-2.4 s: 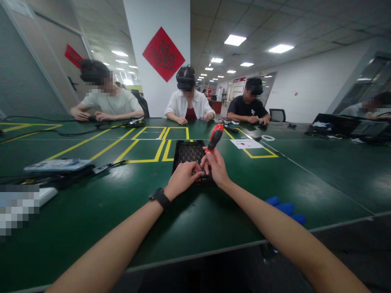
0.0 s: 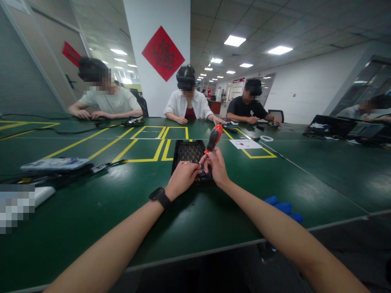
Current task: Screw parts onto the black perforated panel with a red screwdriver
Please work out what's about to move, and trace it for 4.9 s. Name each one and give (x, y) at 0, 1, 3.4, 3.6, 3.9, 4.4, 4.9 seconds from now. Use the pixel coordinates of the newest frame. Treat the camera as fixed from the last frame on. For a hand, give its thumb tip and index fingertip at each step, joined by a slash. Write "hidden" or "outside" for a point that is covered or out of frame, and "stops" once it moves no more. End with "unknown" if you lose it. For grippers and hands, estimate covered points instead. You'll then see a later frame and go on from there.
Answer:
red and black screwdriver: (212, 143) (155, 146) (167, 159) stops
black perforated panel: (191, 160) (191, 160) (289, 171) stops
left hand: (201, 171)/(201, 173) (156, 158)/(158, 164) (168, 165)/(164, 172) stops
right hand: (211, 153)/(209, 153) (220, 148)/(217, 151) (304, 175)/(310, 183) (304, 192)/(314, 194) (303, 193)/(315, 197) unknown

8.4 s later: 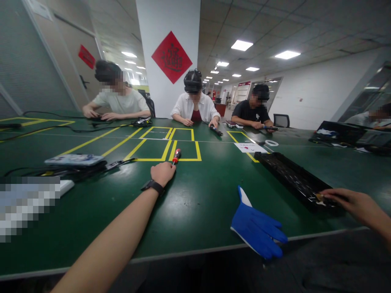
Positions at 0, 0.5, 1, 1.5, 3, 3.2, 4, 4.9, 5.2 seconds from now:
red and black screwdriver: (176, 159) (178, 158) (172, 159) (176, 150) (248, 141) (244, 154) (221, 157) (227, 159) (227, 159)
black perforated panel: (296, 177) (294, 179) (280, 168) (201, 172) (201, 173) (202, 174) (203, 168) stops
small metal bracket: (320, 197) (287, 174) (269, 161) (197, 166) (198, 168) (198, 168) (197, 165) (198, 163) (203, 161)
left hand: (176, 166)/(171, 171) (177, 165)/(172, 172) (175, 166)/(171, 171) (175, 161)/(174, 169) (185, 159)/(184, 150) (182, 163)/(181, 155) unknown
right hand: (326, 196)/(321, 193) (309, 171)/(312, 175) (287, 162)/(286, 167) (219, 167)/(219, 171) (221, 148)/(219, 155) (225, 158)/(225, 162) (218, 159)/(221, 165) (218, 166)/(218, 166) (211, 164)/(209, 161)

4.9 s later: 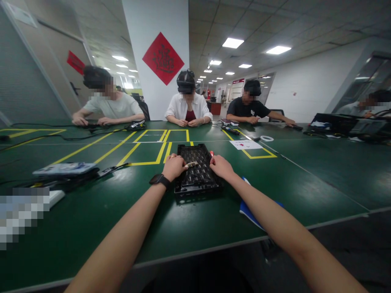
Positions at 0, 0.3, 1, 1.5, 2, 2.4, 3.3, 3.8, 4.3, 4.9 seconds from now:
small metal bracket: (191, 164) (195, 161) (195, 166) (190, 188) stops
left hand: (187, 167)/(186, 167) (190, 166)/(190, 162) (182, 159)/(183, 154) (179, 165)/(179, 156) (177, 165)/(179, 156) (178, 164)/(179, 155) (179, 163)/(178, 155) (178, 164)/(178, 155) stops
right hand: (212, 165)/(211, 165) (204, 164)/(202, 161) (199, 170)/(199, 168) (195, 189)/(192, 189) (194, 188)/(194, 188) (194, 187)/(192, 187) (193, 185)/(190, 184) stops

